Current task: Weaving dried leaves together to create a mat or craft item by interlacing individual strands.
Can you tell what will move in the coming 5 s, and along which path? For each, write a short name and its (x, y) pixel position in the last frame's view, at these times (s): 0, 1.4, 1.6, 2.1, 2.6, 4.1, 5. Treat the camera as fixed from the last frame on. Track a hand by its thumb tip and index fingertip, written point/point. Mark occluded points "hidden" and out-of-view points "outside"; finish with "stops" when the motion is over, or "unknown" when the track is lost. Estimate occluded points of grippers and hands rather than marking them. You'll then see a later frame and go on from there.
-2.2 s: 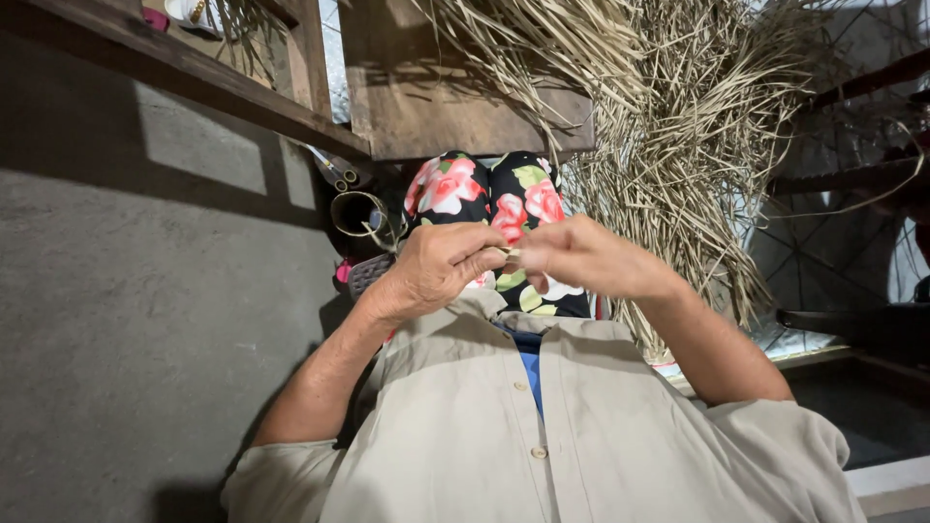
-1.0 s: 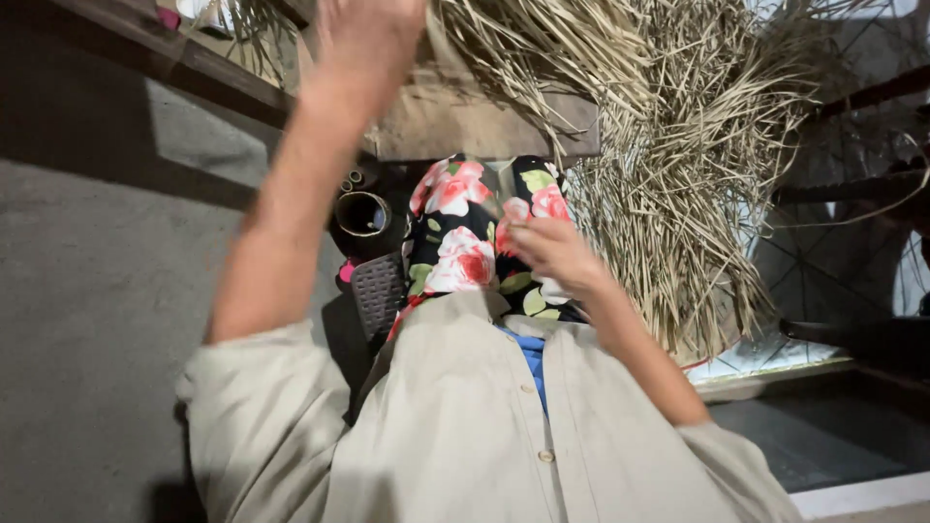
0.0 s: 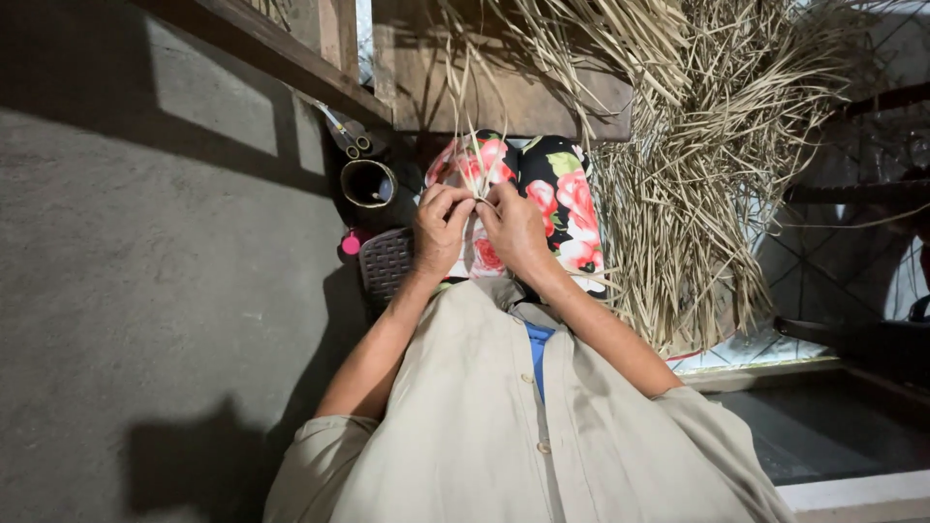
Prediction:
bunch of interlaced dried leaf strips: (478, 199) (466, 198) (459, 199) (459, 200) (484, 194) (495, 194) (495, 194)
long dried leaf strip: hidden hidden hidden (583, 25) (702, 136) (691, 166) (553, 190)
left hand: (471, 198)/(471, 193) (435, 186)/(438, 195) (431, 185)/(429, 191) (431, 187)/(428, 191) (454, 181)/(450, 176) (555, 250)/(568, 219) (466, 23)/(460, 35)
right hand: (479, 208)/(483, 203) (655, 112)/(651, 114) (666, 107)/(662, 110) (661, 110)/(659, 104) (821, 202)/(840, 189) (786, 167)/(771, 153) (676, 346)/(665, 345)

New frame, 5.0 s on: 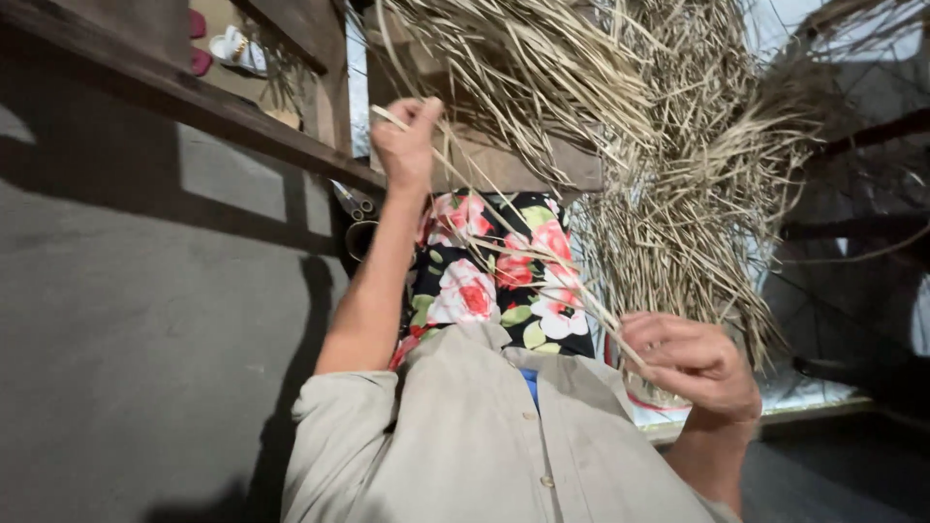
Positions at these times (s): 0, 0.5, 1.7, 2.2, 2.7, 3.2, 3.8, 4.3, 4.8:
bunch of interlaced dried leaf strips: (472, 241) (472, 241) (470, 237) (462, 233) (466, 253) (466, 259) (461, 257) (457, 255) (452, 250)
long dried leaf strip: (516, 232) (508, 221) (481, 237) (463, 233) (466, 253) (463, 260) hidden hidden hidden
left hand: (436, 101)/(432, 110) (398, 74)/(390, 95) (481, 243)/(478, 242) (457, 234)/(456, 234) (454, 244)/(455, 241) (456, 257)/(458, 254) stops
right hand: (636, 370)/(628, 370) (661, 355)/(650, 362) (490, 233)/(488, 232) (559, 204)/(556, 170) (480, 264)/(484, 259) (472, 273)/(476, 271) (457, 256)/(458, 254) (457, 239)/(465, 236) (450, 242)/(448, 238)

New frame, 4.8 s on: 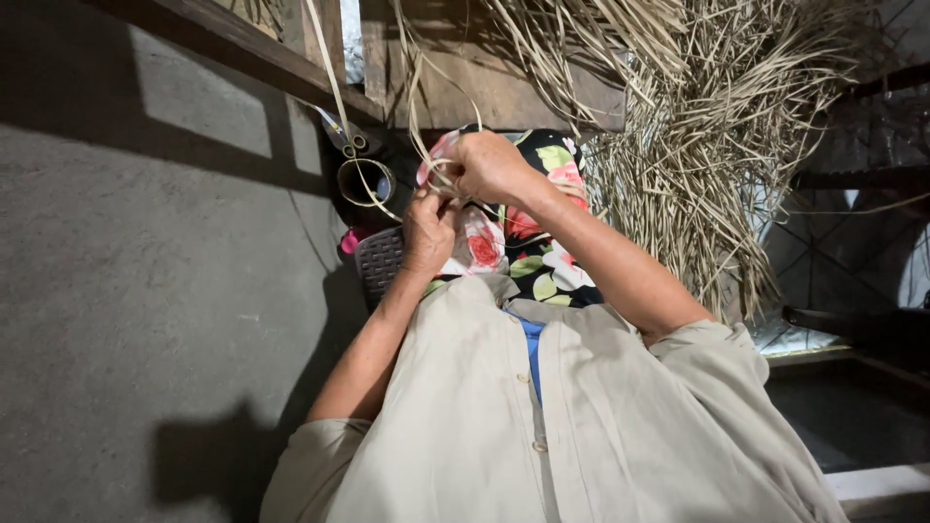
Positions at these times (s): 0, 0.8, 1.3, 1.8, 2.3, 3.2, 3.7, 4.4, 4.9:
bunch of interlaced dried leaf strips: (455, 196) (462, 202) stops
right hand: (453, 186)/(451, 183) (461, 206)/(464, 194) (464, 212)/(467, 203) (492, 189)/(492, 169) (484, 190)/(493, 188) (480, 195)/(491, 185) (486, 223)/(495, 218) (493, 201)/(487, 194) (475, 187)/(475, 179)

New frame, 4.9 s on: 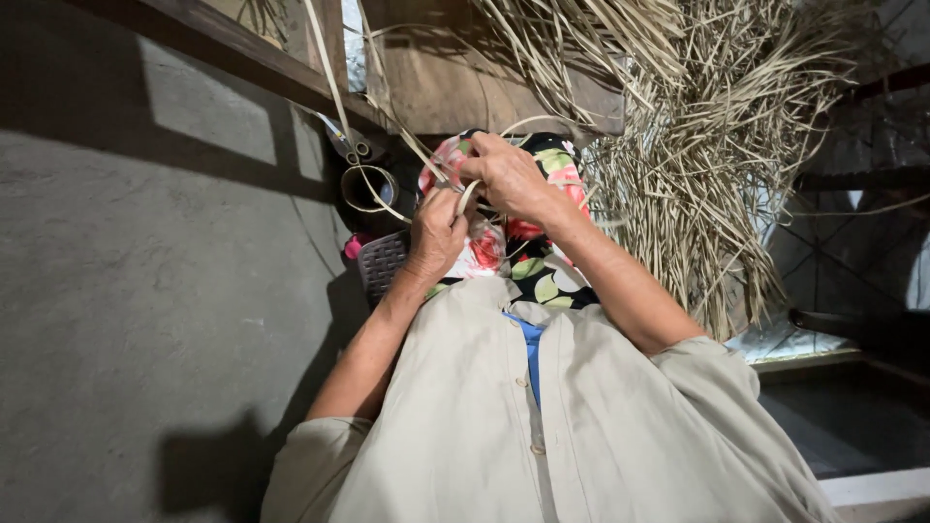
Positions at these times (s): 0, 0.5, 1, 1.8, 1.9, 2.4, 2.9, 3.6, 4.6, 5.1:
left hand: (462, 214)/(469, 203) (467, 211)/(473, 199) (473, 204)/(473, 201) (476, 202)/(473, 201) (475, 202)/(472, 201) (406, 91)/(401, 103) (461, 196)/(458, 196) (455, 198)/(452, 203) (470, 201)/(470, 194) (475, 196)/(475, 192)
right hand: (476, 187)/(475, 180) (486, 214)/(500, 206) (476, 228)/(485, 225) (466, 244)/(479, 224) (462, 237)/(474, 208) (478, 224)/(474, 216) (477, 218)/(470, 202) (463, 230)/(452, 217) (481, 217)/(474, 211) (487, 213)/(478, 207)

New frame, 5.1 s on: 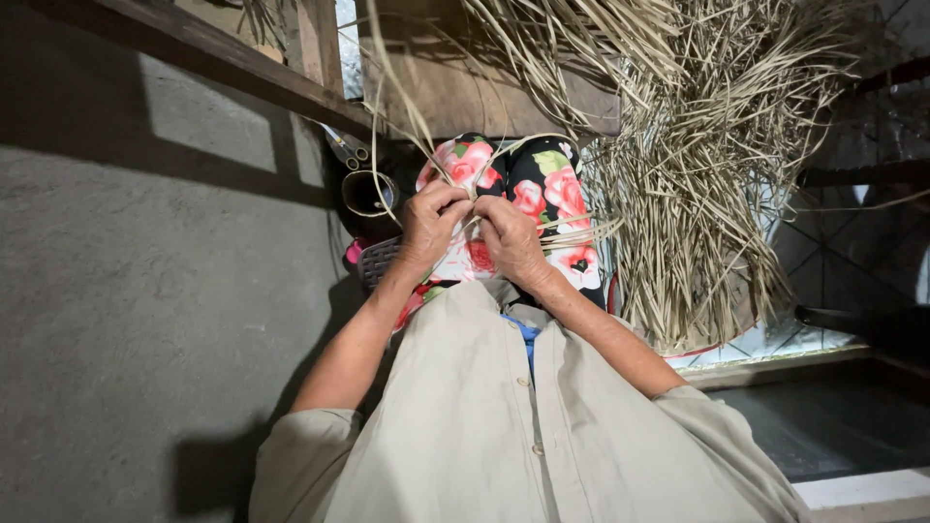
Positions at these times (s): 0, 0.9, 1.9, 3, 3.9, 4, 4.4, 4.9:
bunch of interlaced dried leaf strips: (474, 208) (479, 211) (479, 216) (467, 201) (480, 200) (477, 195) (474, 190) (472, 188)
long dried leaf strip: hidden hidden hidden hidden hidden hidden (555, 55) (571, 91)
left hand: (471, 202)/(471, 197) (475, 207)/(473, 205) (465, 135)/(489, 144) (469, 189)/(453, 193) (461, 193)/(438, 192) (454, 190)/(436, 192) (447, 185)/(437, 189) (442, 181)/(436, 186)
right hand: (483, 218)/(473, 212) (601, 186)/(609, 171) (485, 230)/(486, 241) (466, 226)/(474, 235) (649, 124)/(645, 128) (647, 112)/(637, 121) (631, 109)/(626, 112) (668, 155)/(668, 153)

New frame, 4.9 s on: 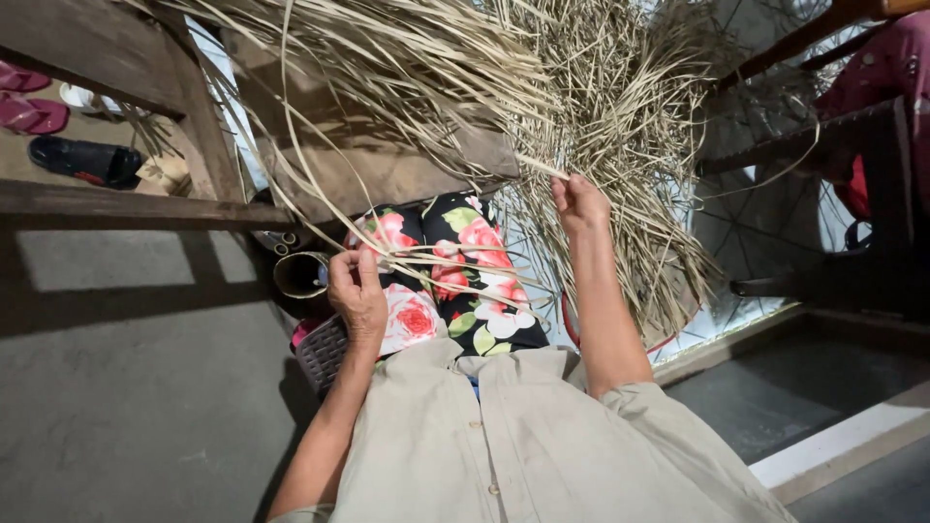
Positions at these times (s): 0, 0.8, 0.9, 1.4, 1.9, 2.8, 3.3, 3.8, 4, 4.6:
long dried leaf strip: (472, 139) (500, 117) (567, 140) (390, 262) (430, 259) (418, 259) (422, 259) (427, 230) (430, 236) (415, 219)
left hand: (365, 252)/(361, 257) (363, 256)/(360, 259) (360, 257)/(359, 261) (421, 296)/(413, 297) (344, 304)/(353, 318) (348, 190)/(347, 202) (278, 137)/(274, 141) (349, 174)/(322, 142) (427, 245)/(434, 228) (374, 255)/(376, 258)
right hand: (572, 179)/(572, 176) (618, 169)/(627, 175) (717, 174)/(715, 184) (427, 298)/(416, 289) (506, 232)/(498, 225) (508, 358)/(512, 358) (572, 349)/(575, 355) (513, 272)/(516, 283) (439, 247)/(438, 253) (498, 158)/(497, 155)

